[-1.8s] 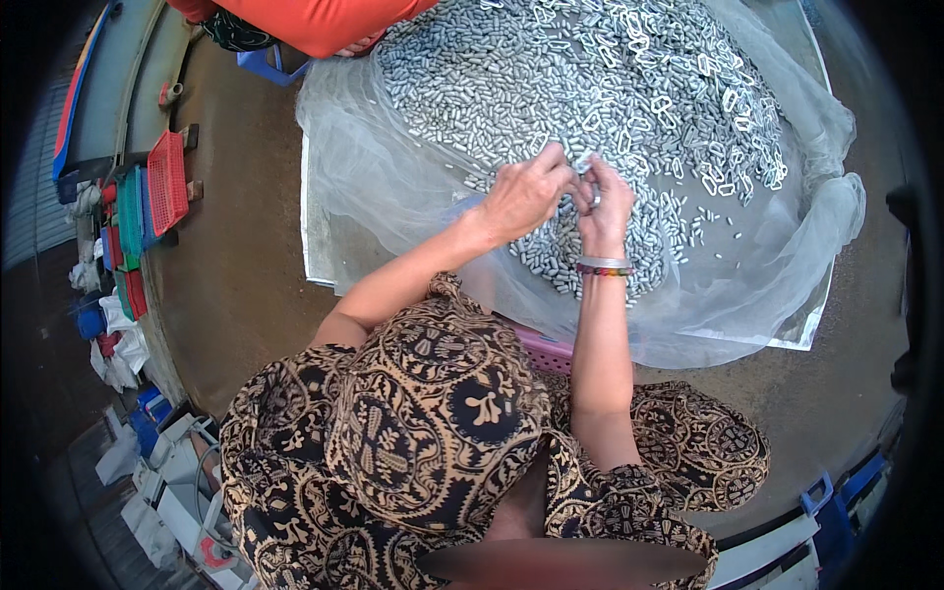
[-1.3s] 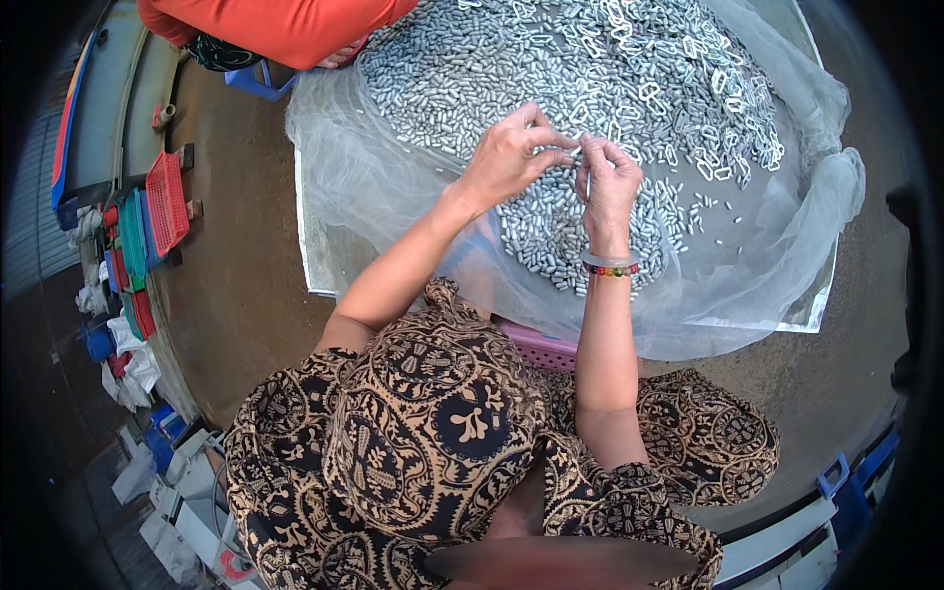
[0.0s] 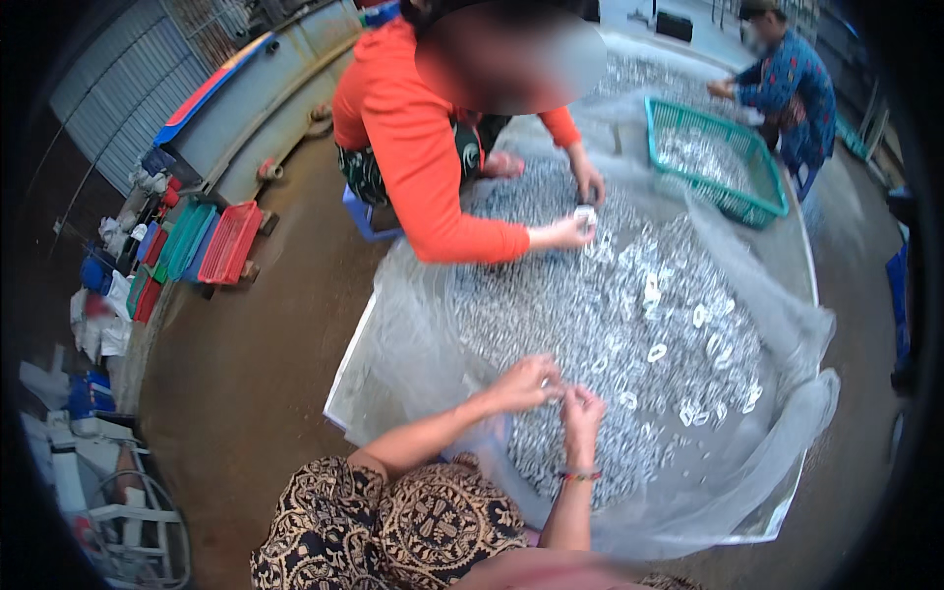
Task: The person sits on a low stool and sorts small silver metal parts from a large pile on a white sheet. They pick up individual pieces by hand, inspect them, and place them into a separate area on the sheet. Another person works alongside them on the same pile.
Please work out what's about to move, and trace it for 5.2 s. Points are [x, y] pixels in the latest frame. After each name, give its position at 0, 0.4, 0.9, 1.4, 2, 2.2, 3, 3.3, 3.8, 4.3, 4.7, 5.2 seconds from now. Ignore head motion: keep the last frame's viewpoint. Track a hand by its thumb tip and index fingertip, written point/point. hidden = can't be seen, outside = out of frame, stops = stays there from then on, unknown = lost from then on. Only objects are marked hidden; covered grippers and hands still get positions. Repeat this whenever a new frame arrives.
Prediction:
bunch of silver metal rings: hidden hidden hidden hidden hidden hidden [597, 412] [583, 413] [620, 420] [656, 427] [683, 431] [641, 402]
left hand: [563, 389]/[555, 384] [580, 379]/[583, 371] [582, 397]/[584, 387] [586, 395]/[588, 386] [578, 393]/[573, 385] [579, 399]/[573, 389] [577, 389]/[574, 381] [573, 394]/[583, 378] [577, 370]/[580, 360] [562, 369]/[572, 365] [554, 380]/[544, 368] [563, 320]/[568, 333]
right hand: [569, 385]/[563, 392] [586, 383]/[580, 390] [598, 387]/[592, 396] [600, 387]/[592, 396] [592, 383]/[586, 391] [589, 387]/[581, 394] [598, 386]/[595, 399] [593, 379]/[585, 392] [582, 377]/[581, 380] [579, 382]/[571, 392] [693, 423]/[687, 416] [636, 394]/[643, 390]

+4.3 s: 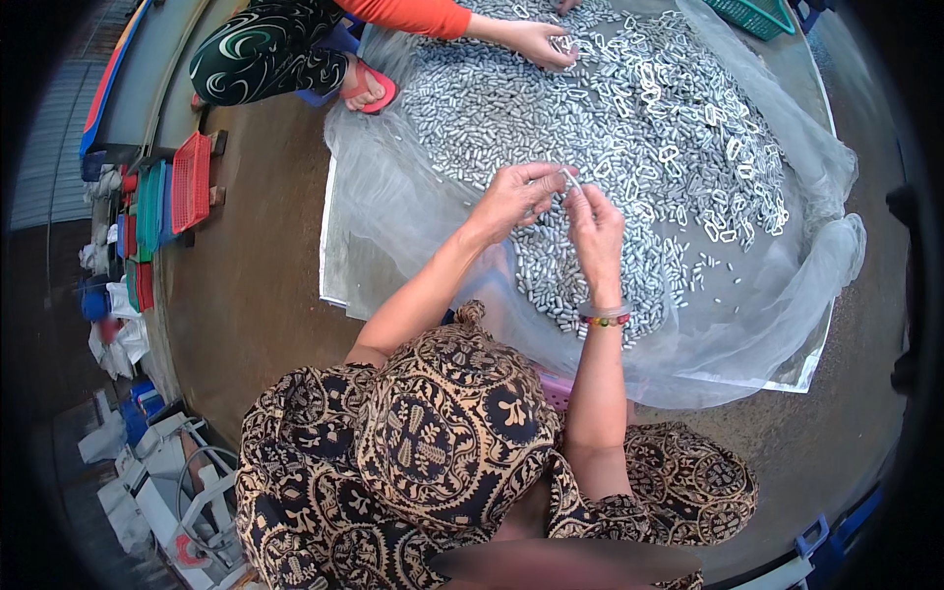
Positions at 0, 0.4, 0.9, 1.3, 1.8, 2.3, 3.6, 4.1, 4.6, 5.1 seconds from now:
bunch of silver metal rings: [683, 244] [715, 251] [658, 214] [661, 227] [666, 226] [684, 243] hidden hidden hidden hidden
bunch of silver metal rings: hidden hidden [540, 153] [553, 144] [571, 133] hidden hidden hidden hidden hidden
left hand: [557, 178]/[568, 172] [553, 195]/[539, 182] [546, 121]/[555, 135] [601, 175]/[587, 164] [578, 95]/[591, 117] [628, 189]/[627, 183] [537, 137]/[539, 115] [602, 136]/[593, 95] [611, 160]/[612, 138] [591, 148]/[591, 145]
right hand: [581, 191]/[574, 204] [725, 242]/[718, 232] [651, 204]/[658, 200] [653, 205]/[650, 207] [670, 201]/[668, 204] [698, 239]/[700, 216] outside [710, 196]/[730, 216] [604, 178]/[639, 174] [606, 211]/[607, 180]

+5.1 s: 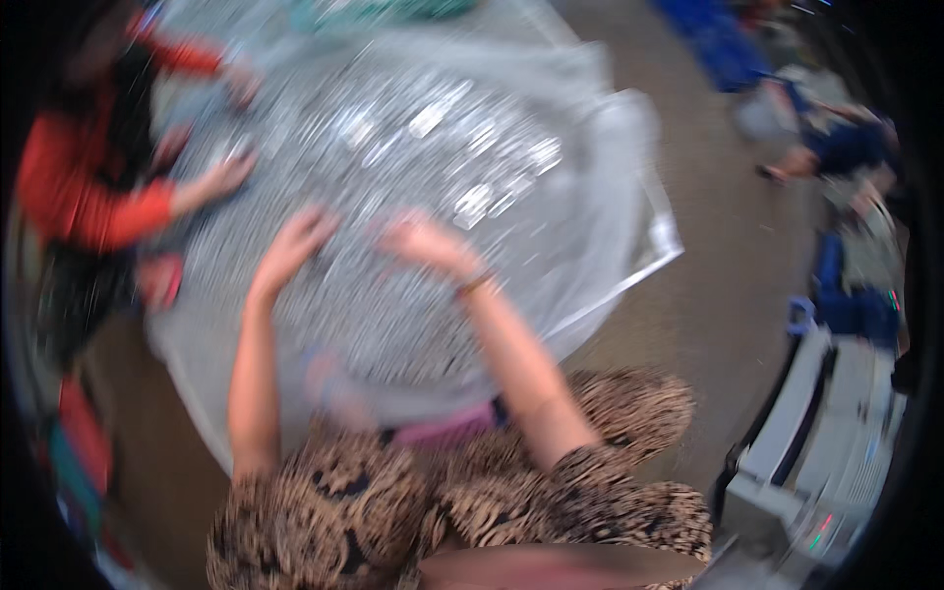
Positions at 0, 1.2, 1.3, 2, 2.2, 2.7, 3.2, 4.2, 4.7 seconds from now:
bunch of silver metal rings: hidden [420, 232] [417, 232] [422, 225] [426, 220] [417, 246] [420, 229] [423, 222] [393, 223]
bunch of silver metal rings: hidden hidden hidden [317, 267] [315, 261] [310, 246] [301, 243] [286, 238] hidden
left hand: [335, 227]/[338, 222] [306, 258]/[311, 262] [313, 265]/[312, 271] [323, 239]/[328, 242] [365, 246]/[350, 244] [305, 214]/[322, 221] [336, 214]/[338, 223] [274, 204]/[298, 203] [340, 222]/[333, 218]
right hand: [381, 266]/[368, 240] [410, 221]/[398, 220] [411, 217]/[397, 217] [421, 217]/[418, 214] [434, 209]/[411, 198] [408, 218]/[396, 236] [445, 189]/[395, 207] [414, 194]/[403, 212] [377, 235]/[385, 229]

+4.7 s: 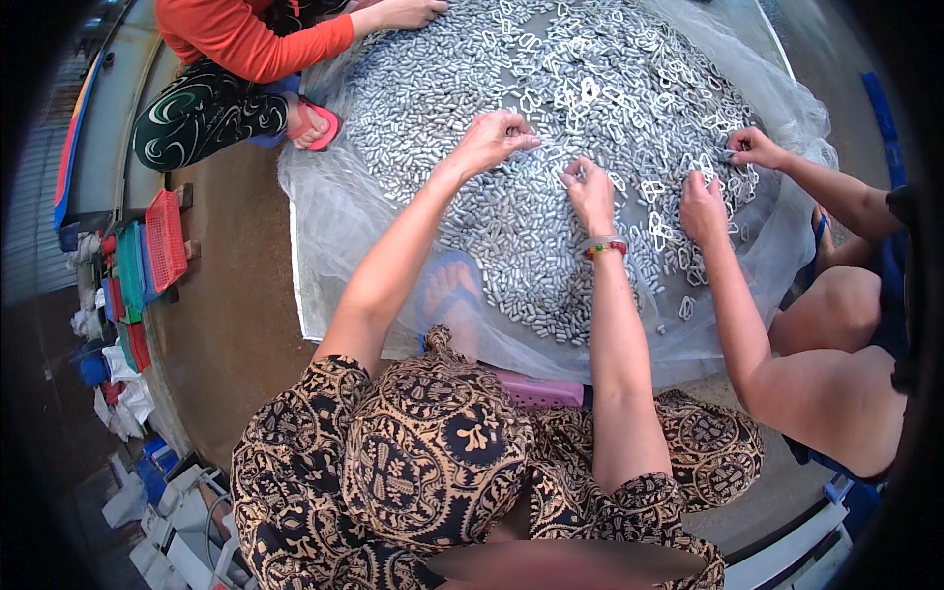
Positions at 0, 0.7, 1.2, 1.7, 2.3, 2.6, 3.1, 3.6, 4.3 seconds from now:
bunch of silver metal rings: [581, 174] hidden hidden [636, 218] [623, 206] [677, 231] [658, 226] [640, 221] hidden
bunch of silver metal rings: hidden hidden hidden [455, 204] [483, 217] [504, 187] [509, 175] [514, 164] hidden
left hand: [533, 149]/[526, 141] [462, 126]/[469, 123] [412, 121]/[435, 121] [457, 186]/[477, 184] [506, 228]/[487, 218] [504, 168]/[527, 168] [553, 184]/[538, 169] [518, 155]/[535, 152] [557, 172]/[560, 168]
right hand: [561, 178]/[570, 176] [556, 167]/[543, 158] [550, 171]/[551, 159] [643, 209]/[641, 195] [595, 201]/[607, 206] [679, 209]/[679, 210] [626, 235]/[633, 228] [633, 202]/[632, 193] [616, 187]/[625, 180]

